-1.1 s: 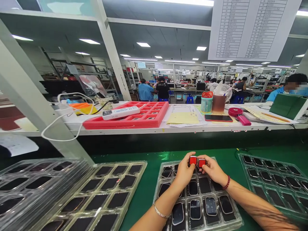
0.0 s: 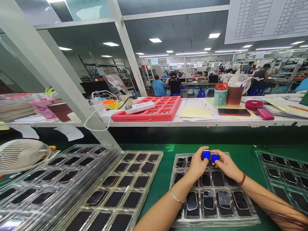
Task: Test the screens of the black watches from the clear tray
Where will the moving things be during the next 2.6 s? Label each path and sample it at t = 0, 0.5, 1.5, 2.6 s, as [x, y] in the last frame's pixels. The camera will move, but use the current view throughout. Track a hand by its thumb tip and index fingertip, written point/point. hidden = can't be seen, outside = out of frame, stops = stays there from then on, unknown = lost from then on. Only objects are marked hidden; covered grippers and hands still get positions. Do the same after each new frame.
left hand: [206, 161]/[209, 148] [207, 159]/[209, 148] [210, 152]/[210, 153] [207, 155]/[210, 150]
right hand: [215, 163]/[210, 153] [215, 162]/[209, 153] [214, 156]/[211, 157] [214, 158]/[211, 158]

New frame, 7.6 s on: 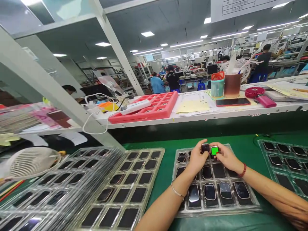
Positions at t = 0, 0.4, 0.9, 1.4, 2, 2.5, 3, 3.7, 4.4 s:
left hand: [207, 154]/[207, 141] [207, 153]/[207, 141] [205, 155]/[208, 141] [206, 153]/[207, 141] [206, 154]/[207, 141] [206, 154]/[207, 141] [206, 153]/[206, 141] [206, 148]/[207, 141] [207, 151]/[208, 142]

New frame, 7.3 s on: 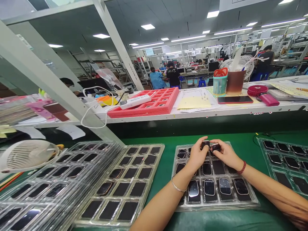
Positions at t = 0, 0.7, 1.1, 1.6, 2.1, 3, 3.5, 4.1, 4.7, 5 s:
right hand: [213, 152]/[210, 143] [214, 153]/[210, 143] [214, 153]/[210, 143] [214, 152]/[210, 143] [215, 152]/[209, 143] [215, 152]/[210, 143] [214, 152]/[210, 144] [215, 150]/[209, 146] [214, 152]/[210, 144] [216, 147]/[212, 135]

